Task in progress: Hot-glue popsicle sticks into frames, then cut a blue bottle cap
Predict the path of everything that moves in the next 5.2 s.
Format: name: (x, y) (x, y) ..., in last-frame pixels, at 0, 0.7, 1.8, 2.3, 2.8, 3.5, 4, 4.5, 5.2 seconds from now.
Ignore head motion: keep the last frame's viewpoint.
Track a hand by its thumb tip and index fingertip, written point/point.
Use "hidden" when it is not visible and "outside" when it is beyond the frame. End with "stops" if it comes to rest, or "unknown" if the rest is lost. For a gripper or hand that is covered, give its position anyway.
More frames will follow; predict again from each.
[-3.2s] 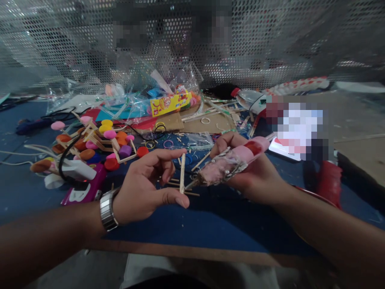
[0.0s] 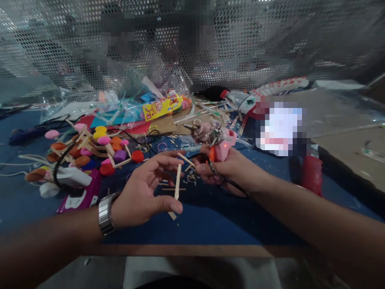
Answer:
pink hot glue gun: (215, 139) hidden (222, 152) (213, 156) (209, 158) (208, 158) (209, 158) (215, 147) (214, 149)
short wooden popsicle stick: (178, 182) (178, 180) (177, 173) (179, 171) (180, 172) (180, 171) (180, 171) (184, 177) (187, 184)
short wooden popsicle stick: (188, 161) hidden (191, 166) (183, 171) (183, 172) (183, 171) (182, 170) (186, 176) (189, 183)
left hand: (188, 217)/(183, 167) (185, 213)/(185, 164) (187, 198)/(180, 159) (191, 195)/(179, 162) (192, 194)/(180, 171) (193, 192)/(183, 166) (192, 194)/(181, 161) (196, 201)/(185, 159) (200, 209)/(189, 168)

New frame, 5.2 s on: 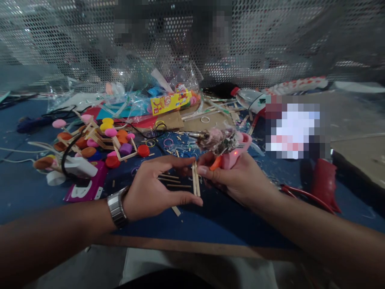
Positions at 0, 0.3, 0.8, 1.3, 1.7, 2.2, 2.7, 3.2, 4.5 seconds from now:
pink hot glue gun: (226, 145) (226, 146) (224, 146) (221, 143) (221, 142) (226, 140) (219, 153) (216, 153) (213, 151)
short wooden popsicle stick: (194, 180) (194, 180) (194, 177) (194, 178) (195, 178) (191, 174) (190, 172) stops
short wooden popsicle stick: (197, 179) (197, 179) (197, 177) (197, 178) (197, 177) (194, 173) (192, 172) stops
left hand: (207, 206)/(197, 164) (207, 205)/(196, 165) (205, 200)/(195, 160) (206, 201)/(196, 168) (206, 202)/(198, 165) (204, 195)/(192, 157) (200, 194)/(189, 165) (199, 196)/(186, 173) (200, 197)/(189, 162)
right hand: (190, 174)/(200, 167) (190, 173)/(200, 168) (189, 174)/(201, 169) (189, 174)/(200, 170) (189, 174)/(196, 161) (191, 171)/(198, 157) (188, 186)/(195, 174) (184, 189)/(199, 176) (184, 183)/(205, 178)

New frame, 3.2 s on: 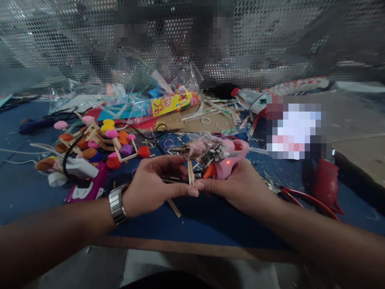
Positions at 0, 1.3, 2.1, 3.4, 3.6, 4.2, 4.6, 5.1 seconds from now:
pink hot glue gun: (217, 154) (213, 152) (222, 158) (222, 159) (222, 159) (222, 165) (220, 162) (227, 141)
short wooden popsicle stick: (189, 173) (189, 173) (193, 181) (193, 182) (193, 182) (194, 187) (193, 181) (186, 166)
short wooden popsicle stick: (192, 173) (191, 172) (195, 182) (195, 183) (195, 183) (197, 187) (196, 182) (188, 166)
left hand: (200, 197)/(187, 174) (200, 198)/(190, 163) (203, 193)/(201, 181) (201, 197)/(198, 182) (201, 197)/(196, 179) (205, 198)/(198, 186) (204, 198)/(194, 184) (195, 183)/(186, 157)
right hand: (185, 190)/(199, 177) (185, 184)/(205, 179) (190, 187)/(199, 177) (190, 192)/(199, 178) (191, 188)/(197, 175) (191, 199)/(201, 186) (189, 200)/(204, 184) (194, 169)/(203, 157)

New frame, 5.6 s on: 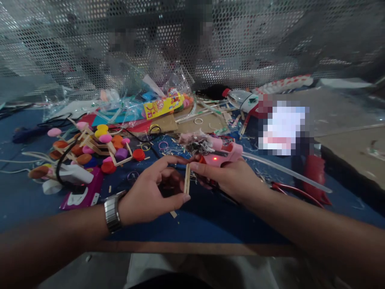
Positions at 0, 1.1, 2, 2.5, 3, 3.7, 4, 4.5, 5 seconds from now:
pink hot glue gun: (213, 150) (215, 150) (217, 150) (221, 142) (221, 143) (221, 143) (215, 144) (221, 140) (215, 147)
short wooden popsicle stick: (186, 179) (186, 178) (186, 179) (188, 185) (194, 203) (195, 208) (195, 214) (182, 204) (175, 192)
short wooden popsicle stick: (188, 179) (188, 179) (189, 180) (190, 185) (197, 203) (198, 209) (198, 215) (185, 205) (179, 193)
left hand: (191, 197)/(187, 166) (187, 192)/(188, 161) (187, 194)/(190, 163) (194, 204)/(193, 168) (199, 236)/(202, 184) (196, 243)/(203, 192) (192, 261)/(206, 193) (180, 265)/(196, 183) (178, 238)/(186, 172)
right hand: (187, 163)/(192, 164) (188, 162)/(197, 164) (187, 163)/(193, 163) (198, 158)/(199, 158) unknown

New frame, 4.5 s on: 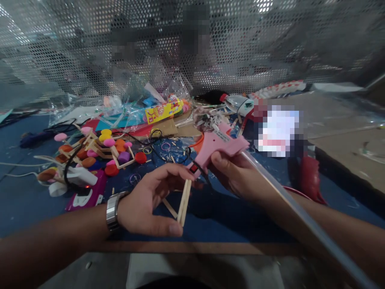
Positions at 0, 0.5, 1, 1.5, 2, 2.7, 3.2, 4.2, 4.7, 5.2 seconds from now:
pink hot glue gun: (218, 143) (212, 149) (208, 155) (191, 198) (192, 222) (224, 165) (238, 126) (171, 38) (239, 124) (242, 146)
short wooden popsicle stick: (183, 202) (176, 191) (162, 167) (175, 153) (335, 3) (186, 102) (206, 203) (208, 120) (258, 184) (189, 163)
short wooden popsicle stick: (186, 203) (180, 192) (165, 167) (180, 154) (343, 4) (190, 103) (210, 206) (213, 120) (262, 184) (192, 163)
left hand: (181, 258)/(195, 182) (180, 233)/(186, 173) (171, 194)/(165, 147) (186, 197)/(191, 123) unknown

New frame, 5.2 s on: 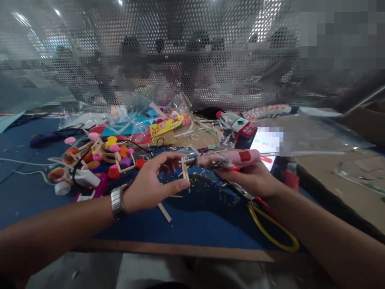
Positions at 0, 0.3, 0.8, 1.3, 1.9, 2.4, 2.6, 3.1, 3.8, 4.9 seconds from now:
pink hot glue gun: (229, 159) (231, 170) (227, 178) (227, 179) (230, 181) stops
short wooden popsicle stick: (184, 170) (181, 174) (180, 174) (181, 174) (182, 175) (182, 176) (182, 176) (182, 176) (183, 178) (182, 179)
short wooden popsicle stick: (186, 170) (184, 174) (183, 174) (183, 174) (184, 174) (184, 175) (184, 176) (185, 176) (185, 177) (185, 179)
left hand: (192, 184)/(186, 159) (188, 189)/(183, 163) (187, 190)/(184, 161) (187, 191)/(183, 161) (188, 192)/(183, 160) (189, 194)/(185, 161) (189, 194)/(185, 162) (189, 195)/(186, 162) (190, 197)/(187, 162) (190, 201)/(187, 162)
right hand: (212, 170)/(206, 165) (213, 181)/(202, 176) (209, 189)/(213, 186) (209, 188)/(213, 187) (210, 190)/(215, 189) (209, 189)/(215, 191) (209, 189)/(216, 190) (209, 187)/(217, 191) (208, 188)/(215, 191) (211, 189)/(217, 191)

